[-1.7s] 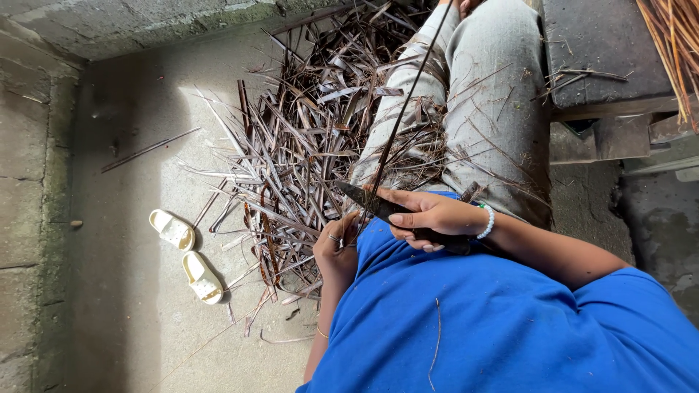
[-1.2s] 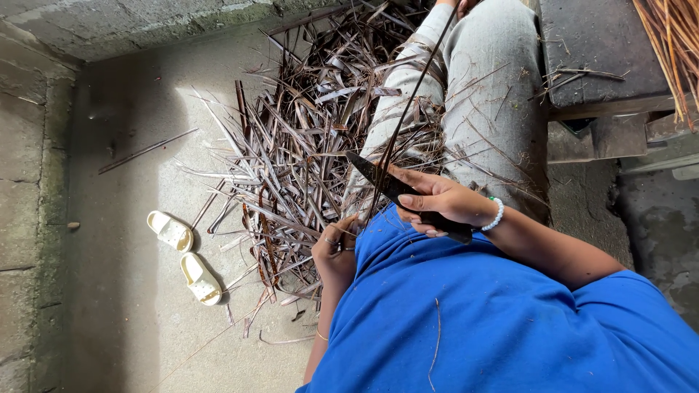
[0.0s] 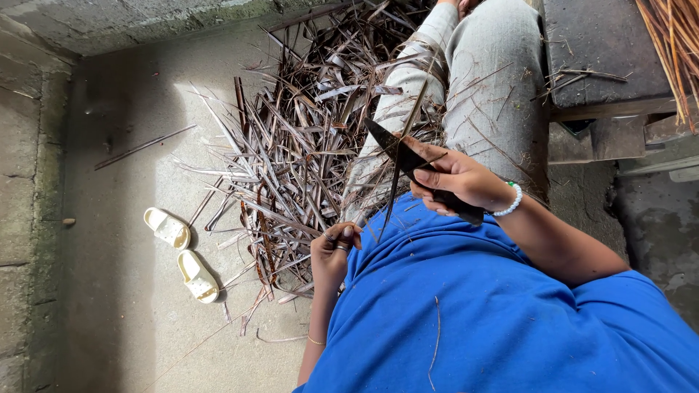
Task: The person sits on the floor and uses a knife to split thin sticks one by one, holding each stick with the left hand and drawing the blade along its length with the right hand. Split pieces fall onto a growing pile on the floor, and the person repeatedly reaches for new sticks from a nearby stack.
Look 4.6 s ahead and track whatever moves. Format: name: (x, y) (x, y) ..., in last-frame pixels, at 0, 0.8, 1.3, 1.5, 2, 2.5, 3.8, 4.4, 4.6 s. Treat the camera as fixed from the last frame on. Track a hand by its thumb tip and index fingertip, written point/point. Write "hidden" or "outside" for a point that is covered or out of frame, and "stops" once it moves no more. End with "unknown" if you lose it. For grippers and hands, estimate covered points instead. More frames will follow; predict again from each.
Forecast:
dark-bladed knife: (421, 171) (423, 175) (432, 154) (432, 162) (445, 133) (414, 149) (417, 179) (402, 212) (404, 209)
thin palm rib stick: (395, 158) (396, 156) (384, 172) (384, 175) (383, 177) (356, 173) (381, 156) (393, 125) (396, 135)
left hand: (349, 225)/(361, 230) (352, 229)/(362, 240) (348, 236)/(356, 246) (348, 234)/(355, 246) (333, 240)/(341, 250) (321, 225)/(331, 231) (349, 224)/(357, 233) (367, 207)/(376, 212) (367, 207)/(373, 207)
right hand: (420, 175)/(394, 144) (423, 177)/(397, 155) (431, 158)/(410, 123) (431, 165)/(407, 132) (443, 138)/(429, 95) (418, 163)/(416, 99) (413, 182)/(389, 145) (399, 217)/(368, 187) (402, 213)/(373, 183)

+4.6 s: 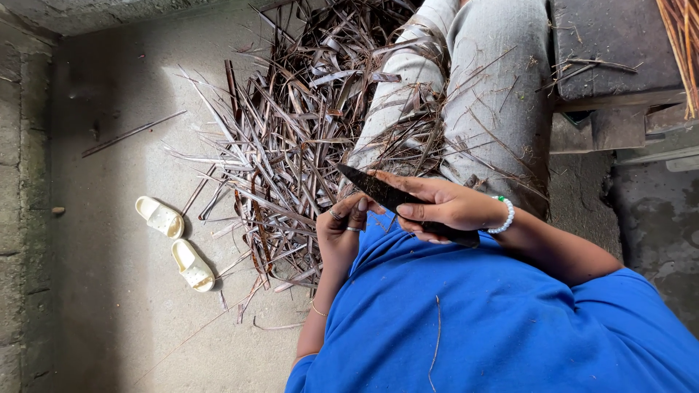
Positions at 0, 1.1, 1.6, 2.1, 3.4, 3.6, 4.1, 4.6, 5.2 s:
dark-bladed knife: (404, 204) (459, 134) (409, 198) (411, 188) (538, 83) (566, 100) (401, 178) (487, 147) (390, 156)
thin palm rib stick: (395, 126) (400, 147) (381, 145) (384, 161) (202, 254) hidden hidden hidden (365, 89)
left hand: (365, 201)/(371, 201) (363, 212)/(369, 206) (353, 207)/(361, 201) (371, 206)/(374, 200) (181, 263)/(169, 251) unknown
right hand: (401, 208)/(371, 176) (458, 136)/(446, 82) (407, 200)/(381, 156) (413, 197)/(386, 157) (540, 90)/(558, 46) (582, 102)/(561, 18) (527, 256)/(418, 170) (571, 221)/(514, 115) (387, 160)/(361, 119)

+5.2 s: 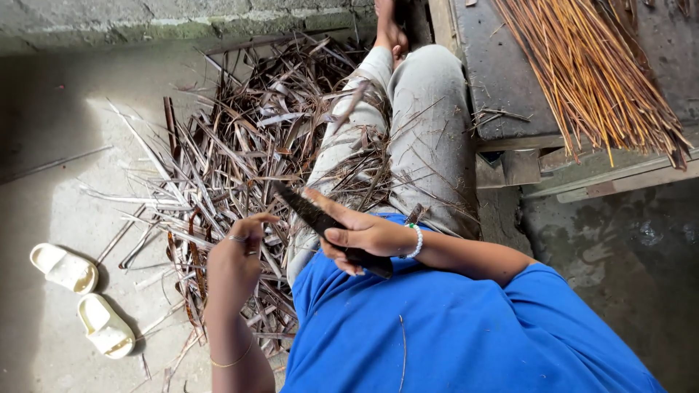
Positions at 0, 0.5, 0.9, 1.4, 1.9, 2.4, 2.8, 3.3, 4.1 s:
dark-bladed knife: (331, 229) (347, 231) (343, 236) (335, 242) (337, 239) (337, 236) (341, 236) (339, 239) (349, 208)
thin palm rib stick: (306, 164) (323, 199) (322, 210) (309, 220) (314, 215) (310, 217) (306, 223) (312, 225) (324, 213)
left hand: (252, 242)/(262, 238) (290, 257)/(293, 242) (303, 229)/(313, 229) (312, 236)/(320, 245) (310, 242)/(316, 244) (307, 240)/(312, 236) (308, 241)/(310, 235) (305, 240)/(309, 250) (308, 236)/(315, 235)
right hand: (329, 234)/(303, 195) (341, 233)/(316, 195) (339, 238)/(313, 199) (334, 241)/(305, 213) (333, 240)/(310, 211) (333, 231)/(316, 201) (337, 233)/(318, 209) (334, 239)/(311, 228) (342, 207)/(328, 176)

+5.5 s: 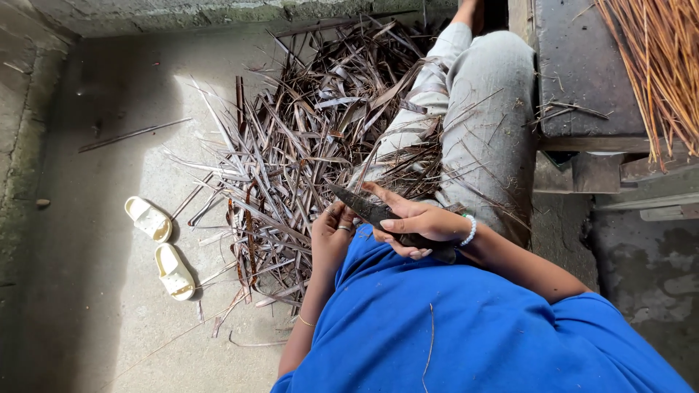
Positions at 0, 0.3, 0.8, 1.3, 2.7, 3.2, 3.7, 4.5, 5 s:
dark-bladed knife: (388, 222) (384, 225) (411, 188) (412, 188) (399, 209) (409, 200) (398, 214) (396, 221) (434, 160)
thin palm rib stick: (358, 186) (364, 188) (372, 191) (375, 193) (372, 207) (372, 208) (370, 217) (364, 213) (382, 204)
left hand: (349, 208)/(358, 211) (353, 215)/(358, 225) (354, 215)/(366, 227) (359, 218)/(370, 228) (363, 215)/(372, 227) (356, 214)/(364, 228) (366, 219)/(369, 234) (362, 217)/(365, 234) (359, 220)/(362, 237)
right hand: (385, 223)/(361, 190) (379, 221)/(355, 200) (405, 185)/(385, 157) (405, 187)/(384, 163) (393, 208)/(370, 183) (402, 196)/(383, 166) (395, 214)/(369, 189) (389, 215)/(369, 195) (420, 157)/(406, 131)

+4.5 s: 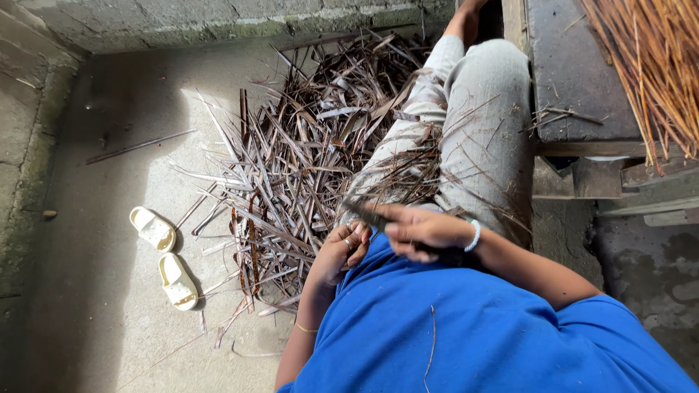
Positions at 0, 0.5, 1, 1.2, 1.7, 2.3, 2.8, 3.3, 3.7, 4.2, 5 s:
dark-bladed knife: (398, 229) (434, 169) (406, 212) (396, 231) (417, 205) (417, 198) (429, 197) (456, 148) (411, 218) (629, 100) outside
thin palm rib stick: (366, 222) (384, 212) (380, 228) (364, 225) (376, 220) (376, 218) (376, 216) (382, 209) (390, 216) (616, 55) outside
left hand: (364, 225)/(368, 242) (361, 229)/(364, 245) (371, 228)/(378, 227) (367, 226)/(376, 234) (363, 227)/(371, 236) (359, 225)/(370, 235) (355, 225)/(364, 239) (354, 227)/(362, 239) (368, 237)/(378, 226) (356, 215)/(347, 195) (369, 217)/(369, 200)
right hand: (391, 223)/(371, 203) (421, 166)/(406, 140) (400, 211)/(379, 186) (394, 228)/(369, 205) (407, 200)/(389, 171) (412, 196)/(393, 163) (420, 190)/(401, 153) (445, 163)/(445, 122) (422, 215)/(420, 208) (619, 105)/(625, 99) outside

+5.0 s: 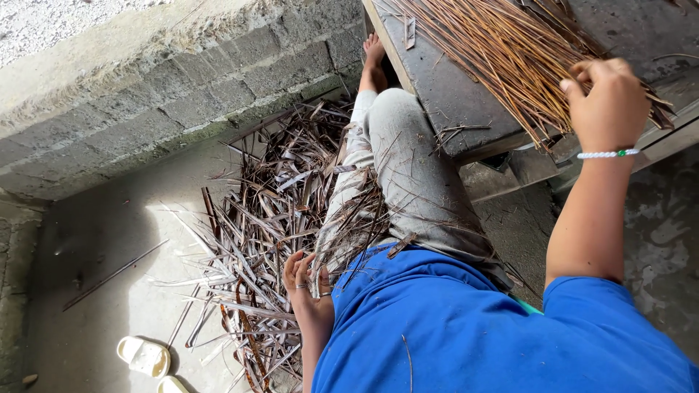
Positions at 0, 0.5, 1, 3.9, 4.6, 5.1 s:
dark-bladed knife: (544, 64) (579, 37) (655, 34) (471, 73) (337, 288) (342, 295)
wide brown palm leaflet: hidden (543, 14) outside (365, 191) (302, 172) (302, 172)
left hand: (324, 272)/(316, 257) (325, 271)/(319, 254) (323, 270)/(320, 254) (273, 300)/(258, 282) (305, 290)/(315, 283) (322, 285)/(322, 273)
right hand: (567, 81)/(575, 74) (581, 36)/(587, 35) outside (474, 75)/(457, 70) (329, 291)/(312, 263) (336, 291)/(313, 280)

